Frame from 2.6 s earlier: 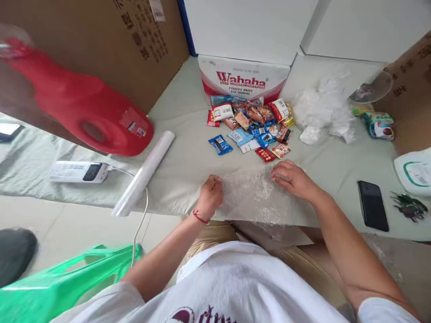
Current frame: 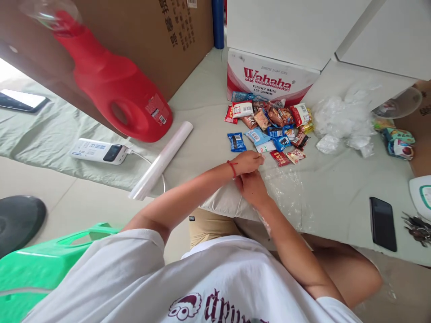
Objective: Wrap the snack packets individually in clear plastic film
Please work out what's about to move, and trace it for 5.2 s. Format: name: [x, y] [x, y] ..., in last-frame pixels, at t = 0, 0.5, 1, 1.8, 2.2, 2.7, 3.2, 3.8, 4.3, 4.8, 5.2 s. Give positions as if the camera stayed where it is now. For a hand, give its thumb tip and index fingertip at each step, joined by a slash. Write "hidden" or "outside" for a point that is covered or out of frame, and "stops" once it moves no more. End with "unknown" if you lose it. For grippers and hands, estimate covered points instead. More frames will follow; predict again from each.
clear plastic film sheet: [283, 190] [287, 192] [279, 193] [281, 188] [278, 187] [278, 191] [277, 191] [280, 195] [276, 193] [268, 190] [268, 190]
right hand: [236, 176]/[234, 168] [237, 215]/[236, 195] [213, 230]/[208, 212] [250, 197]/[252, 187] [235, 205]/[239, 190] [232, 200]/[237, 184] [233, 208]/[241, 182] [229, 206]/[232, 190] [219, 231]/[215, 214] [296, 196]/[301, 185] [273, 145]/[274, 146]

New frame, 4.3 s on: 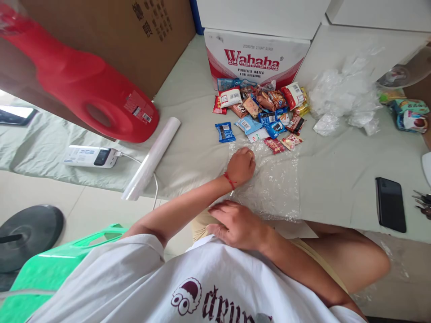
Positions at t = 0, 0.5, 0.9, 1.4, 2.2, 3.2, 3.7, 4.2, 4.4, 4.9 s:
clear plastic film sheet: [267, 182] [261, 179] [260, 180] [260, 180] [260, 180] [251, 182] stops
orange cracker packet: [251, 107] [251, 107] [251, 107] [251, 107] [266, 123] [250, 169] [242, 168] stops
light blue snack packet: [249, 125] [249, 125] [249, 125] [249, 125] [249, 125] [249, 125] [248, 124] [265, 117] [276, 128] [254, 165]
left hand: [250, 161]/[254, 161] [254, 164]/[256, 151] [252, 159]/[254, 149] [249, 160]/[253, 149] [246, 159]/[253, 151] [238, 156]/[250, 145] stops
right hand: [210, 225]/[207, 209] [293, 183]/[298, 172] [263, 131]/[266, 133] [243, 123]/[253, 118] [266, 132]/[273, 123] [252, 180]/[250, 163] [248, 124]/[258, 118] [262, 123]/[269, 114] [272, 133]/[278, 122] [256, 175]/[253, 156]

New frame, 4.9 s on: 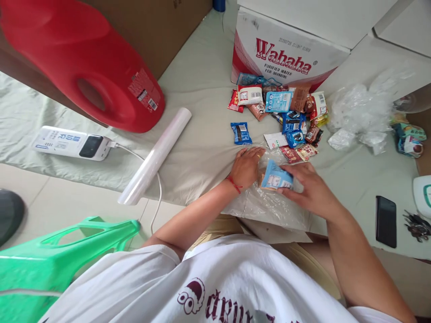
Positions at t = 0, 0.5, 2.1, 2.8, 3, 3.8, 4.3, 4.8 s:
clear plastic film sheet: [273, 193] [264, 194] [270, 192] [269, 191] [271, 191] [274, 199] [270, 202] [270, 198]
light blue snack packet: [277, 178] [276, 184] hidden [327, 152] stops
white snack packet: [276, 140] [276, 140] [305, 129] [270, 183] [270, 184] [276, 185] stops
left hand: [254, 163]/[266, 151] [248, 153]/[258, 149] [251, 160]/[257, 155] [250, 153]/[255, 143] [252, 149]/[259, 140] [272, 155]/[273, 157] [254, 197]/[259, 195] [252, 199]/[256, 194]
right hand: [279, 189]/[276, 166] [279, 194]/[277, 175] [301, 144]/[302, 119] [273, 194]/[268, 180] [273, 193]/[269, 179] [293, 166]/[300, 140] [302, 206]/[292, 199] [273, 221]/[268, 220]

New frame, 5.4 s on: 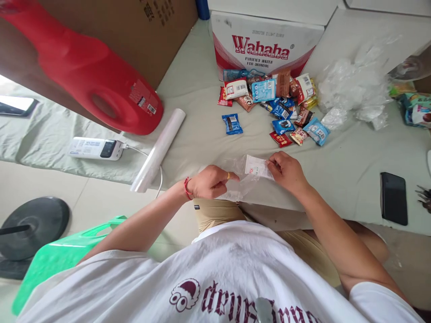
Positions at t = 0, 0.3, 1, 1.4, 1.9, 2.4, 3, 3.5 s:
clear plastic film sheet: [246, 178] [246, 177] [233, 162] [243, 165] [256, 165] [275, 173] [267, 170] [270, 172]
white snack packet: [259, 167] [260, 167] [260, 165] [260, 166] [258, 166] [271, 172] [266, 169] [276, 183]
left hand: [222, 187]/[236, 184] [225, 190]/[242, 181] [214, 151]/[210, 150] [233, 155]/[230, 158] [251, 145]/[245, 149] [255, 167]/[260, 165] [263, 165]/[250, 150] [272, 181]/[282, 179]
right hand: [268, 163]/[268, 166] [266, 161]/[269, 165] [265, 161]/[271, 166] [265, 161]/[268, 161] [263, 162]/[263, 162] [287, 152]/[284, 151] [282, 171]/[282, 174] [290, 172]/[278, 171]

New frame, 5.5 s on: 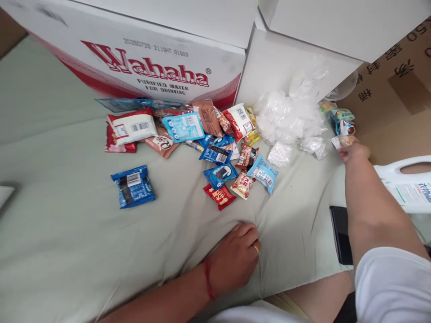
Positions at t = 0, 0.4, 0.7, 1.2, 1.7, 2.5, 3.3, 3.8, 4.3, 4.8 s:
clear plastic film sheet: [280, 154] [281, 154] [303, 180] [260, 244] [226, 249] [236, 253] [242, 251] [235, 263] [227, 275] [237, 264]
left hand: [257, 252]/[257, 254] [258, 251]/[259, 256] [255, 233]/[257, 232] [246, 233]/[235, 218] [210, 256]/[197, 236] [209, 251]/[202, 213] [230, 253]/[224, 249] [193, 218]/[188, 217] [177, 202]/[176, 204] [155, 224]/[145, 227]

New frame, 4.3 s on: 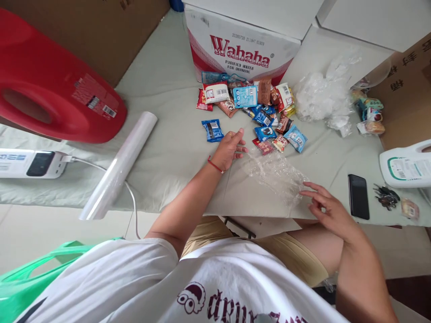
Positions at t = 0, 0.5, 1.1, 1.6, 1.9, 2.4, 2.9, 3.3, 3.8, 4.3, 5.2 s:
clear plastic film sheet: [276, 172] [280, 174] [259, 190] [250, 187] [256, 187] [258, 185] [248, 182] [255, 186] stops
small red snack packet: [263, 145] [263, 145] [263, 145] [263, 145] [263, 145] [263, 145] [263, 145] [263, 145] [279, 136] [276, 145] [291, 152]
small cream and red snack packet: [280, 143] [280, 143] [280, 143] [280, 143] [280, 143] [280, 143] [280, 143] [280, 143] hidden hidden [282, 154]
left hand: [249, 130]/[241, 139] [235, 141]/[228, 143] [233, 163]/[229, 166] [217, 148]/[213, 149] [221, 160]/[228, 160] [236, 174]/[234, 160] [230, 166]/[230, 152] [234, 173]/[235, 157] stops
right hand: [308, 203]/[299, 194] [262, 169]/[262, 172] [281, 173]/[283, 175] [283, 165]/[288, 166] [283, 159]/[282, 165] [274, 147]/[277, 149] [261, 191]/[257, 179] [286, 140]/[285, 145] [277, 131]/[279, 133] [269, 132]/[284, 133] [278, 153]/[285, 145]

